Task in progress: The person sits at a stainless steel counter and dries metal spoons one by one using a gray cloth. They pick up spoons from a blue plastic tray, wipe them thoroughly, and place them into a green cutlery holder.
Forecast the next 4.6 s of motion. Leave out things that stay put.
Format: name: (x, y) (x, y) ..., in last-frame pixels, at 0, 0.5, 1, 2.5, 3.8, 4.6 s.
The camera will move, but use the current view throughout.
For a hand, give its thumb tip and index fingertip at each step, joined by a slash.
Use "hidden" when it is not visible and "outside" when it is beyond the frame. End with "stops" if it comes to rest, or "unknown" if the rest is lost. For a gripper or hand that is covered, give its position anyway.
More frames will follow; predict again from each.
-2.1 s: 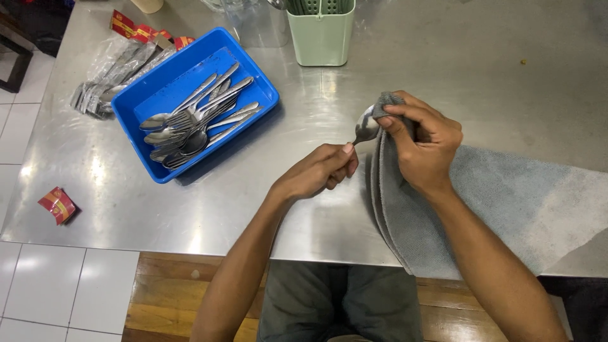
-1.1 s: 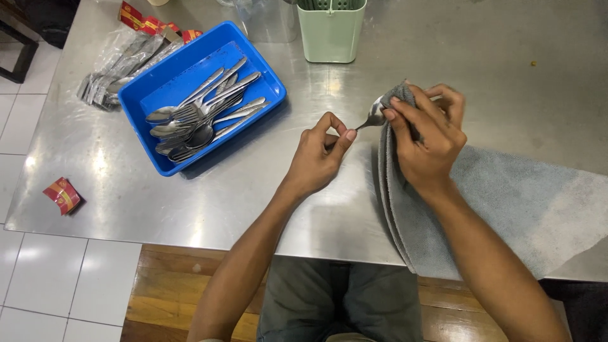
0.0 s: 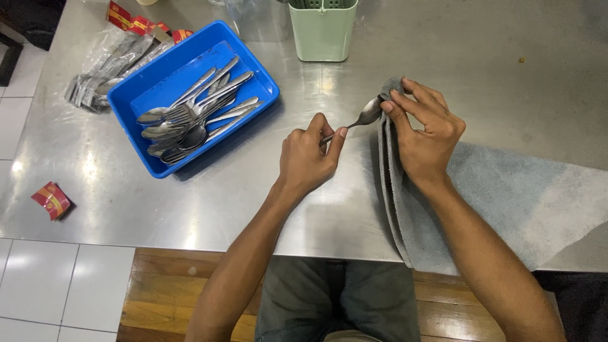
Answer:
gray cloth: (480, 195) (471, 192) (473, 189) (471, 191) (472, 200) (489, 206)
right hand: (383, 99)/(391, 93) (360, 120)/(359, 119) (354, 125)/(348, 126) (358, 126)/(348, 123) (368, 117)/(365, 113) (376, 113)/(386, 95)

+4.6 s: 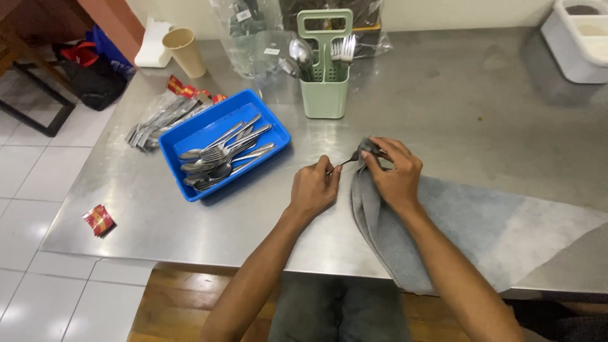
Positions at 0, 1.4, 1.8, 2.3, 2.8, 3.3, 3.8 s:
gray cloth: (456, 223) (447, 209) (442, 214) (442, 216) (447, 214) stops
right hand: (364, 152)/(370, 139) (363, 146)/(370, 132) (346, 162)/(346, 154) (355, 155)/(358, 147) (360, 154)/(362, 145) (362, 157)/(354, 152) (362, 154)/(356, 148)

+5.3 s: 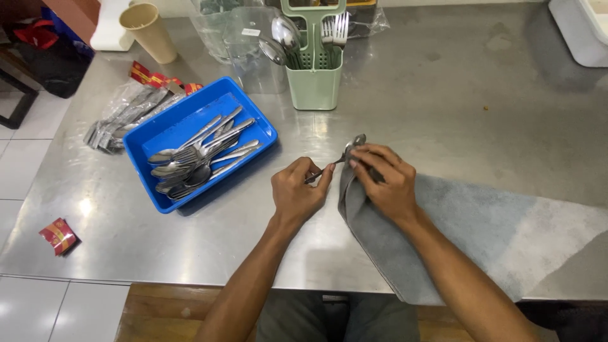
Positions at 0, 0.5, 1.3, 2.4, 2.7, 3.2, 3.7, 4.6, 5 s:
gray cloth: (456, 225) (454, 221) (452, 222) (461, 220) (459, 219) (450, 223) (453, 228) (467, 229) (452, 222)
right hand: (353, 156)/(353, 149) (355, 154)/(356, 149) (348, 161)/(345, 157) (369, 147)/(357, 146) (367, 149)/(354, 149) (356, 154)/(348, 152) (363, 145)/(366, 139) (381, 145)/(377, 142) (349, 156)/(353, 150)

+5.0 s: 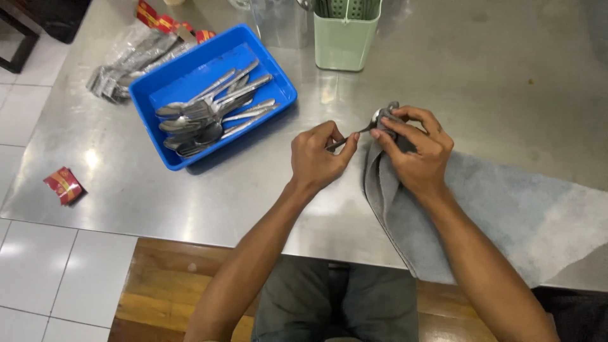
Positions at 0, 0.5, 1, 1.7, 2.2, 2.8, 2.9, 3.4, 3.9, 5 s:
left hand: (356, 136)/(341, 145) (354, 135)/(339, 145) (355, 135)/(340, 145) (357, 135)/(341, 144) (355, 134)/(340, 144) (354, 133)/(338, 144) (354, 134)/(339, 145) (356, 135)/(340, 145) (356, 136)/(340, 145) (354, 138)/(355, 138)
right hand: (376, 126)/(383, 119) (384, 121)/(386, 115) (378, 126)/(373, 125) (387, 120)/(380, 112) (381, 124)/(382, 120) (386, 124)/(386, 112) (385, 123)/(388, 116) (383, 122)/(383, 118) (374, 128)/(371, 126) (392, 114)/(394, 107)

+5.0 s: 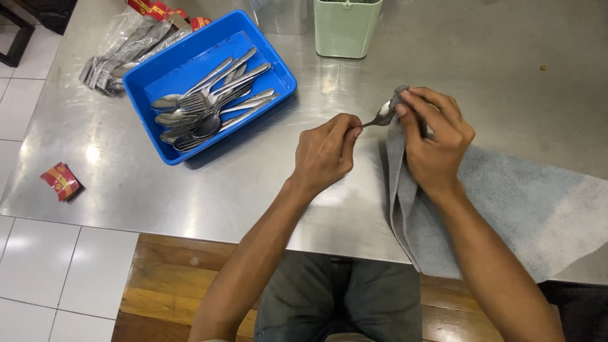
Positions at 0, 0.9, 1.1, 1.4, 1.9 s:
right hand: (397, 102)/(399, 94) (380, 113)/(382, 110) (397, 104)/(402, 98) (393, 106)/(393, 101) (387, 110)/(396, 97)

